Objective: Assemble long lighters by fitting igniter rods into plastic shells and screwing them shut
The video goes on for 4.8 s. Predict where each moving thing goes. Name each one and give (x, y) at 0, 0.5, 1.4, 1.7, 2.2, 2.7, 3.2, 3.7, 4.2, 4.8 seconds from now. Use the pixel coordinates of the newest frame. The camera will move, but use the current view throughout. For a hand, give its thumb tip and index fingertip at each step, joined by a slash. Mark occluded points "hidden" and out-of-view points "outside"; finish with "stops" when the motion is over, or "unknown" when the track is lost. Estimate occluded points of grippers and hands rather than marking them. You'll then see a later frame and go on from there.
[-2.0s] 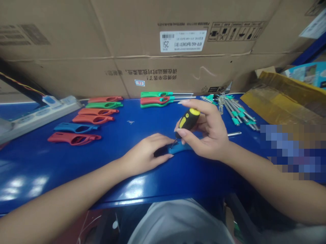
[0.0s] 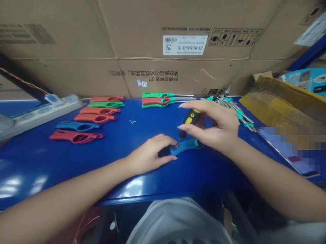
right hand: (183, 128)/(178, 106) (183, 125)/(174, 103) (189, 123)/(177, 107) (190, 120)/(177, 106) (185, 127)/(176, 111) (186, 127)/(172, 108) (189, 123)/(177, 102) (180, 130)/(173, 107) (185, 128)/(172, 107) (181, 136)/(175, 117)

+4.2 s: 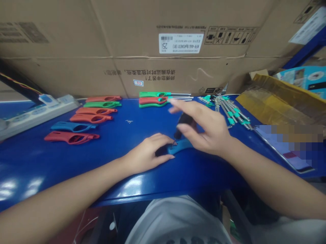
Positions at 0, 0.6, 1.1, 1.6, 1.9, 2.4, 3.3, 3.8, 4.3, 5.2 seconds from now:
black and yellow screwdriver: (183, 125) (189, 127) (182, 124) (187, 127) (182, 125) (178, 122) (178, 128) (183, 132) (177, 132) (219, 100)
blue long lighter: (184, 144) (184, 146) (185, 143) (184, 145) (184, 144) (184, 145) (184, 145) (178, 148) (178, 149) (174, 126)
left hand: (174, 158)/(177, 146) (174, 158)/(177, 146) (174, 158)/(177, 146) (174, 158)/(177, 146) (174, 158)/(177, 147) (174, 158)/(177, 146) (174, 157)/(177, 147) (175, 156)/(176, 147) (175, 156)/(179, 146) (156, 128)/(160, 124)
right hand: (180, 127)/(167, 106) (177, 135)/(170, 116) (188, 120)/(170, 113) (177, 131)/(171, 116) (177, 131)/(169, 114) (178, 126)/(166, 106) (178, 132)/(165, 120) (173, 140)/(166, 124) (174, 137)/(162, 126) (216, 99)/(212, 95)

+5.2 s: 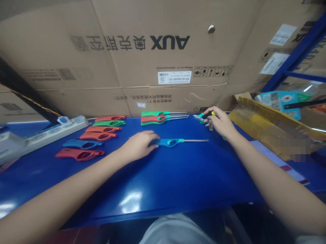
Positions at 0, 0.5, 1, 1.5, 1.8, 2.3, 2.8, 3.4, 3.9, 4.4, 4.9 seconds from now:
black and yellow screwdriver: (210, 119) (202, 127) (205, 129) hidden hidden hidden hidden hidden hidden hidden hidden
blue long lighter: (172, 142) (162, 129) (161, 125) stops
left hand: (156, 145)/(159, 140) (149, 132)/(151, 128) (148, 129)/(149, 125) (155, 129)/(155, 120) (159, 132)/(160, 120) (158, 129)/(160, 119) (160, 130)/(162, 120) (158, 130)/(159, 120) (157, 129)/(160, 119) (135, 125)/(134, 120) (95, 149)/(100, 148)
right hand: (207, 118)/(204, 115) (202, 130)/(193, 127) (207, 131)/(197, 128) (197, 134)/(186, 129) (196, 135)/(184, 128) (196, 135)/(184, 129) (195, 135)/(184, 128) (186, 134)/(180, 125) (186, 134)/(180, 125) (189, 134)/(185, 135) (189, 134)/(188, 137)

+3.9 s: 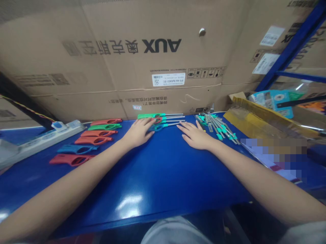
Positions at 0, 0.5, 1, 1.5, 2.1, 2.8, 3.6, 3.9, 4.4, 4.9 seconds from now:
red lighter shell half: (72, 159) (72, 159) (67, 161) (73, 163) (135, 177) (159, 156) (172, 164) (171, 164) (168, 161) (167, 160)
red lighter shell half: (72, 162) (72, 162) (67, 164) (73, 166) (135, 180) (159, 159) (165, 150) stops
left hand: (153, 131)/(156, 121) (131, 128)/(130, 123) (90, 154)/(96, 153) (90, 159)/(96, 157) (158, 180)/(164, 157) (155, 167)/(164, 149) (159, 157)/(162, 142) (160, 161)/(164, 151) (157, 158)/(161, 154) (155, 157)/(161, 153)
right hand: (183, 135)/(177, 127) (185, 135)/(182, 137) (185, 135)/(184, 138) (184, 136)/(182, 141) (172, 161)/(165, 159) (175, 161)/(177, 157) (183, 156)/(192, 157) (182, 157)/(180, 152) (178, 155)/(178, 154) (176, 155)/(175, 152)

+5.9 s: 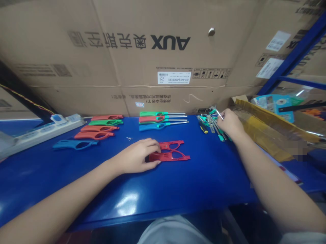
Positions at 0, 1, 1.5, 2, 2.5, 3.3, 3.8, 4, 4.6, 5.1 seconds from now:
metal igniter rod with wires: (221, 117) (180, 139) (181, 141) (180, 147) (181, 154) (184, 156) (184, 156) (184, 154) (179, 155) (179, 154)
left hand: (159, 162)/(162, 155) (159, 152)/(162, 145) (163, 146)/(162, 156) (161, 146)/(161, 143) (161, 152)/(163, 151) (161, 156)/(165, 153) (162, 155)/(163, 152) (161, 156)/(162, 153) stops
right hand: (218, 118)/(220, 116) (183, 142)/(177, 139) (184, 142)/(179, 142) (182, 148)/(180, 147) (185, 155)/(182, 156) (186, 158)/(187, 158) (185, 156)/(187, 159) (185, 157)/(185, 157) (176, 157)/(175, 158) (176, 157)/(173, 156)

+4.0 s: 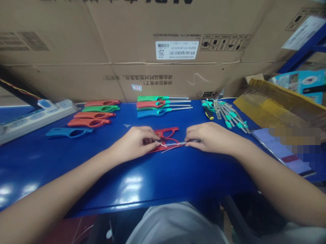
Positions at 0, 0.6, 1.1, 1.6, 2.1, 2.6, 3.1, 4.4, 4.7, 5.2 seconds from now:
left hand: (161, 144)/(162, 141) (161, 143)/(162, 142) (161, 145)/(163, 144) (161, 143)/(163, 142) (161, 145)/(164, 143) (160, 145)/(164, 144) (156, 146)/(162, 150) (157, 152)/(162, 149) (163, 152)/(170, 148) (163, 152)/(169, 151)
right hand: (187, 145)/(187, 145) (177, 145)/(177, 146) (178, 145)/(175, 144) (176, 143)/(174, 145) (177, 144)/(175, 145) (177, 145)/(174, 145) (176, 145)/(174, 146) (180, 149)/(178, 148) (179, 149)/(179, 150) (179, 148)/(177, 149)

